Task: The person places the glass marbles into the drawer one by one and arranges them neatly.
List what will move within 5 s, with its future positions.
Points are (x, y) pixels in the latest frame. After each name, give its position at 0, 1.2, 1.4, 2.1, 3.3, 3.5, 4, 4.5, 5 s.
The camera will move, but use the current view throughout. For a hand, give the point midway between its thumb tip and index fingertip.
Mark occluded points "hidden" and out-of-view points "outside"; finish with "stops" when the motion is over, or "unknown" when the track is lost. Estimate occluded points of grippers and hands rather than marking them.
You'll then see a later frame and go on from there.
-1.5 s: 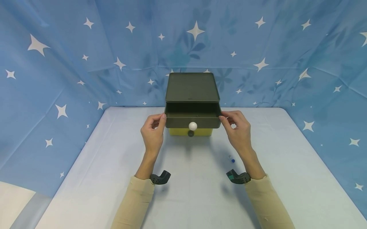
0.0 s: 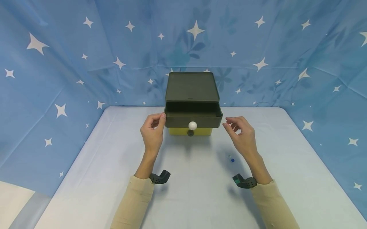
right hand: (228, 123) (229, 129) (229, 131) (227, 139) (230, 152) (230, 154) (231, 155) (232, 154) (230, 153)

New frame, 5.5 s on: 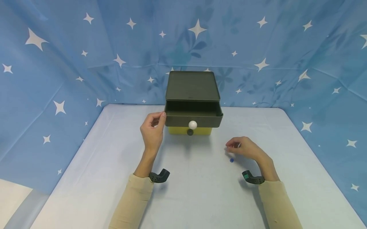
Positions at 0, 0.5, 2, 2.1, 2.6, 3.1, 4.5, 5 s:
clear glass marble: (226, 148) (226, 147) (225, 139) (225, 138) (226, 135) (225, 131) (224, 116) hidden
right hand: (230, 149) (231, 148) (228, 142) (228, 140) (229, 137) (229, 133) (228, 118) (226, 115)

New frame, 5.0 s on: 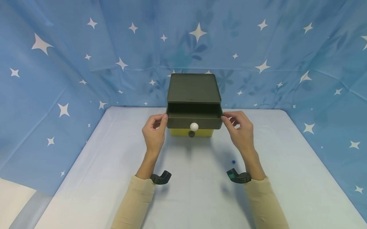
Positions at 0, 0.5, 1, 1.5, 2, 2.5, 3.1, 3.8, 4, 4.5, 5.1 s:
right hand: (227, 116) (226, 116) (226, 117) (226, 116) (226, 118) (227, 118) (229, 121) (228, 126) (227, 128) (228, 132) (227, 142)

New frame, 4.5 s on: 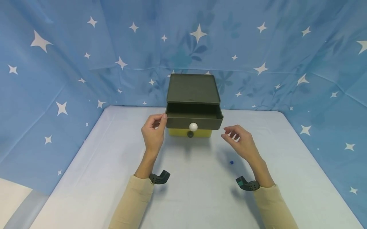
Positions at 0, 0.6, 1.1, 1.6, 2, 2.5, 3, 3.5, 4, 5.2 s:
blue glass marble: (232, 162) (232, 162) (232, 162) (232, 162) (232, 162) hidden hidden hidden hidden (233, 127)
right hand: (227, 133) (225, 143) (227, 148) (228, 152) (228, 157) (231, 163) (234, 164) (234, 162) (232, 152) (237, 128)

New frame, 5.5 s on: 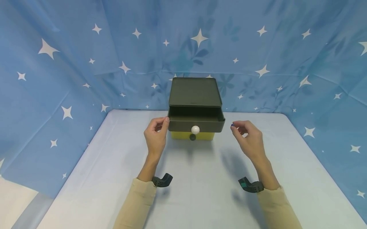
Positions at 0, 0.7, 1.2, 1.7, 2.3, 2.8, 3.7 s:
blue glass marble: (232, 125) (225, 119) (223, 118) hidden hidden hidden hidden
right hand: (237, 126) (229, 120) (227, 120) (227, 120) (224, 123) (224, 123) (224, 114)

